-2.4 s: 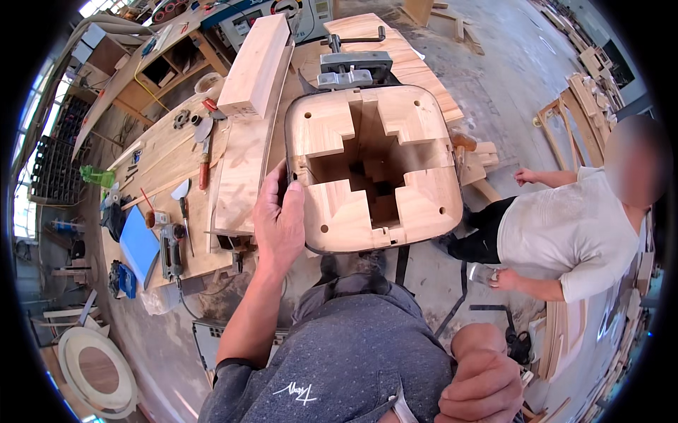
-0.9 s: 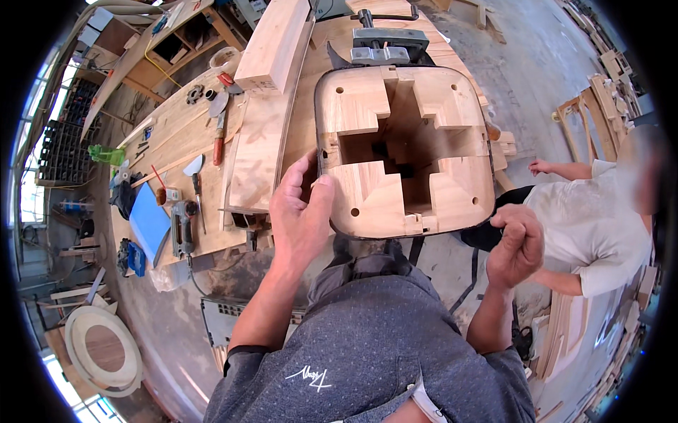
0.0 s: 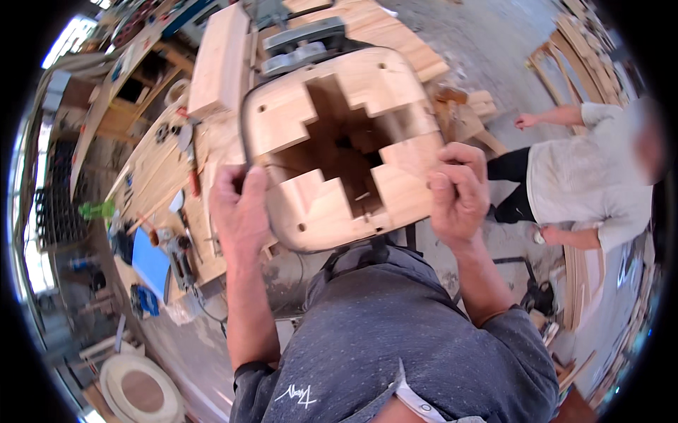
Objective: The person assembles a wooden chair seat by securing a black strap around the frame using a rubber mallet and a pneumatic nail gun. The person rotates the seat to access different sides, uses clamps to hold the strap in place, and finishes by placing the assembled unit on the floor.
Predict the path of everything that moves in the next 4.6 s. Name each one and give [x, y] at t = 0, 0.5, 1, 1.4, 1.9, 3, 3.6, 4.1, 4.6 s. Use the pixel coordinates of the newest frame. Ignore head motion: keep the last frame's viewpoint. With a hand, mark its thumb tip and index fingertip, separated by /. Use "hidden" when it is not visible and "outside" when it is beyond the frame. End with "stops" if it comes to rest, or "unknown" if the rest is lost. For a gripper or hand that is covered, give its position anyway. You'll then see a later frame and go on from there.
fluted wooden frame with black strap clamps: [341, 150] [347, 146] [349, 148] [349, 148] [349, 148] [349, 148] [322, 159] [320, 162] [334, 169]
left hand: [257, 168]/[257, 176] [249, 177]/[252, 178] [280, 235]/[252, 193] [268, 232]/[245, 212] [279, 252]/[260, 231] [258, 270]/[270, 265] [267, 277]/[277, 284] [339, 249]/[290, 192] [353, 242]/[311, 202]
right hand: [433, 174]/[436, 172] [443, 177]/[454, 142] [475, 161]/[466, 154] [613, 231]/[600, 212] [620, 196]/[612, 183] [473, 165]/[465, 162] [334, 172]/[348, 133] [354, 169]/[365, 143] [358, 183]/[370, 154]

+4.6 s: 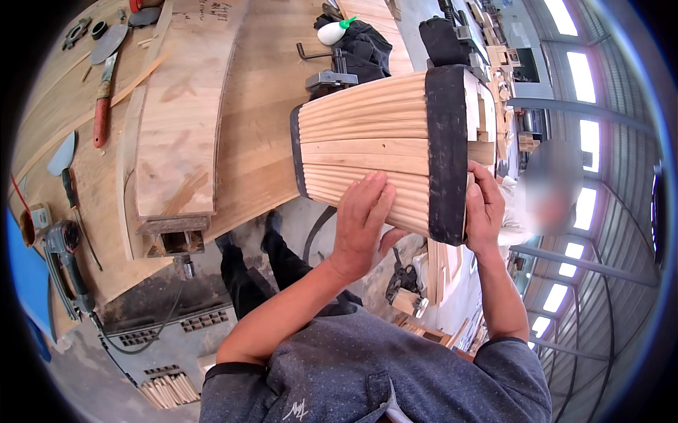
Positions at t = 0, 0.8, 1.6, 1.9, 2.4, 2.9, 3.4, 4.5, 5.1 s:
fluted wooden frame with black strap clamps: [390, 153] [400, 151] [448, 155] [438, 170] [412, 171] [438, 136] [443, 112] [425, 149] [431, 142]
brown mallet with wooden handle: [511, 168] [511, 168] [511, 168] [511, 168] [511, 168] [511, 168] [511, 168] [480, 234] [489, 199]
left hand: [396, 230]/[391, 186] [395, 230]/[384, 174] [402, 182]/[432, 150] [397, 247]/[419, 214] [388, 218]/[451, 174] [403, 233]/[455, 163] [444, 184]/[466, 129] [467, 159]/[462, 106] [465, 171]/[458, 104]
right hand: [470, 185]/[465, 162] [471, 188]/[465, 164] [459, 183]/[456, 163] [444, 224]/[442, 212] [439, 215]/[421, 194] [489, 153]/[460, 119] [461, 94]/[433, 87] [443, 229]/[431, 215] [449, 200]/[439, 202]

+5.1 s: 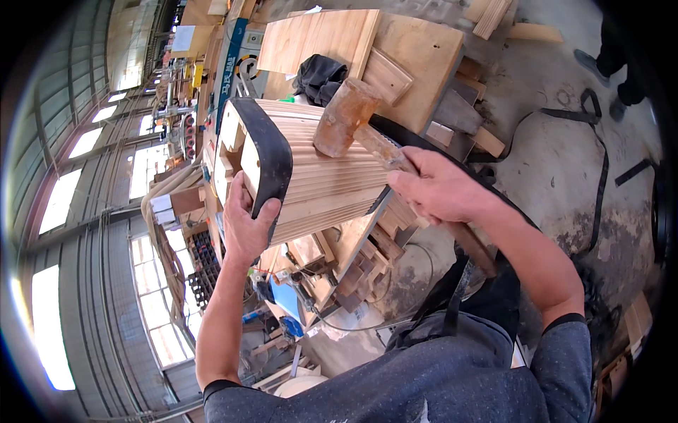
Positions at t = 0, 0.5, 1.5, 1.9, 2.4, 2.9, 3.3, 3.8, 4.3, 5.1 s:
fluted wooden frame with black strap clamps: [300, 169] [296, 160] [281, 190] [282, 193] [280, 184] [275, 190] [268, 191] stops
brown mallet with wooden handle: [371, 140] [367, 149] [364, 180] [381, 186] [489, 104] [411, 162] [421, 102] [377, 164] [473, 206] [458, 196]
left hand: [279, 199]/[245, 174] [285, 205]/[248, 178] [281, 177]/[257, 160] [289, 182]/[256, 161] [291, 187]/[259, 168] [293, 191]/[261, 175] [290, 192]/[254, 172] [288, 187]/[258, 175] [255, 172]/[265, 170] [256, 173]/[269, 173]
right hand: [391, 175]/[397, 182] [390, 198]/[387, 183] [384, 221]/[395, 213] [407, 220]/[416, 211] [474, 110]/[475, 119] [439, 168]/[444, 168] [466, 137]/[470, 134] [409, 199]/[414, 192] [502, 230]/[510, 220] [494, 220]/[503, 210]

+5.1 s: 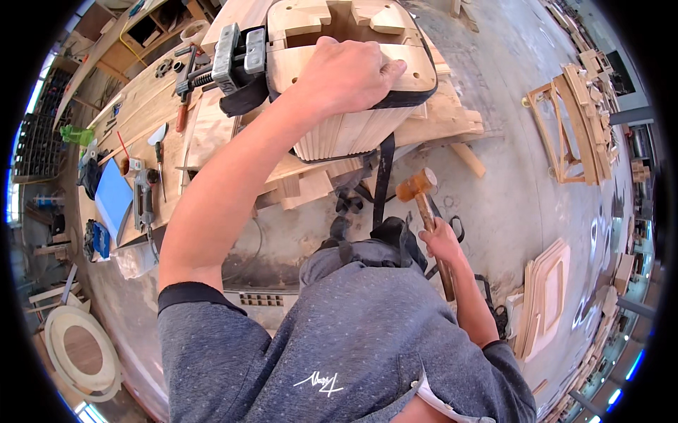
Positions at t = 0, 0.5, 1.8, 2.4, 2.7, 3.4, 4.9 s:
fluted wooden frame with black strap clamps: [347, 76] [356, 70] [386, 62] [385, 60] [385, 59] [378, 56] [379, 81]
brown mallet with wooden handle: [424, 204] [431, 172] [425, 114] [422, 89] [389, 110] [392, 103] [434, 93]
left hand: [398, 66]/[370, 68] [388, 64]/[362, 61] [408, 78]/[376, 70] [401, 73]/[384, 73] [398, 73]/[385, 73] [397, 75]/[377, 75] [440, 73]/[337, 84]
right hand: [422, 234]/[429, 231] [437, 202]/[443, 200] [433, 137]/[427, 132] [423, 115]/[419, 109] [403, 136]/[401, 129] [405, 135]/[403, 130] [430, 112]/[431, 113]

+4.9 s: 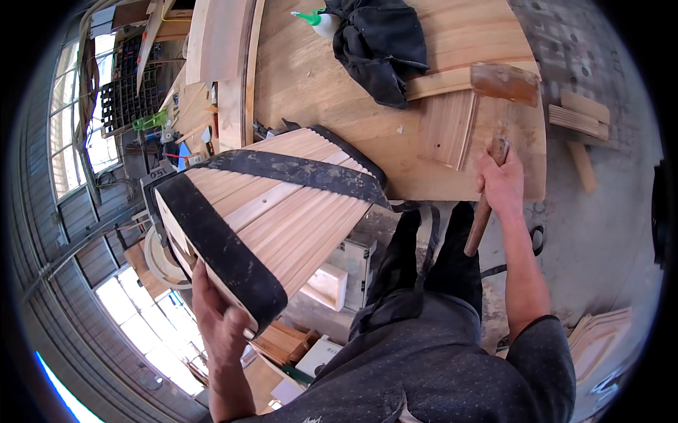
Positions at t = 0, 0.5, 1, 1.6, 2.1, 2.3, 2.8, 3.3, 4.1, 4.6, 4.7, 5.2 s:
fluted wooden frame with black strap clamps: [270, 217] [273, 204] [274, 197] [283, 204] [276, 208] [266, 219] [260, 227] [254, 231] [246, 225] [224, 236] [217, 242] [260, 182]
brown mallet with wooden handle: [502, 114] [500, 125] [520, 133] [505, 117] [338, 208] [377, 179] [375, 173] [392, 162] [502, 140] [505, 133] [509, 134] [450, 193]
left hand: [241, 316]/[213, 250] [227, 259]/[220, 234] [263, 298]/[238, 268] [230, 270]/[228, 242] [240, 264]/[247, 250] [244, 267]/[248, 258] [248, 260]/[253, 261] [252, 252]/[257, 236] [258, 233]/[249, 237] [262, 237]/[259, 229] [264, 235]/[264, 233] [305, 356]/[281, 343]
right hand: [478, 153]/[484, 153] [485, 155]/[491, 154] [491, 156]/[498, 153] [486, 154]/[492, 149] [361, 250]/[366, 227] [379, 243]/[384, 217] [377, 244]/[385, 223] [407, 231]/[412, 216] [485, 190]/[498, 188] [488, 179]/[509, 177] [492, 180]/[515, 176] [295, 264]/[301, 211]

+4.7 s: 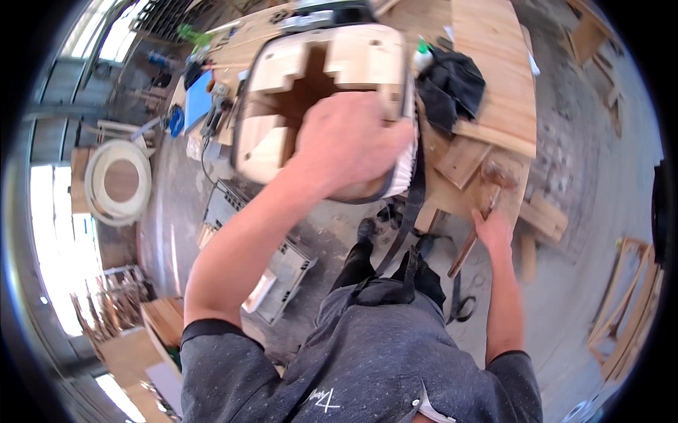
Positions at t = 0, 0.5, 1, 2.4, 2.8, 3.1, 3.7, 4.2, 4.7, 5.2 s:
fluted wooden frame with black strap clamps: [323, 114] [355, 110] [372, 117] [363, 140] [356, 128] [351, 117] [344, 135] [334, 127] [346, 118] [351, 130]
brown mallet with wooden handle: [493, 192] [451, 204] [367, 226] stops
left hand: [398, 123]/[366, 134] [352, 261]/[343, 230] [319, 211]/[310, 172] [327, 202]/[329, 149] [327, 197]/[330, 148] [325, 188]/[320, 140] [333, 177]/[322, 144] [329, 185]/[323, 146] [349, 200]/[331, 159] [291, 173]/[315, 115]
right hand: [477, 213]/[492, 218] [441, 138]/[462, 113] [432, 113]/[445, 91] [444, 138]/[449, 130] [420, 131]/[431, 121] [403, 117]/[419, 104] [372, 114]/[391, 102] [369, 117]/[380, 103] [398, 68]/[397, 59] [423, 64]/[422, 54]

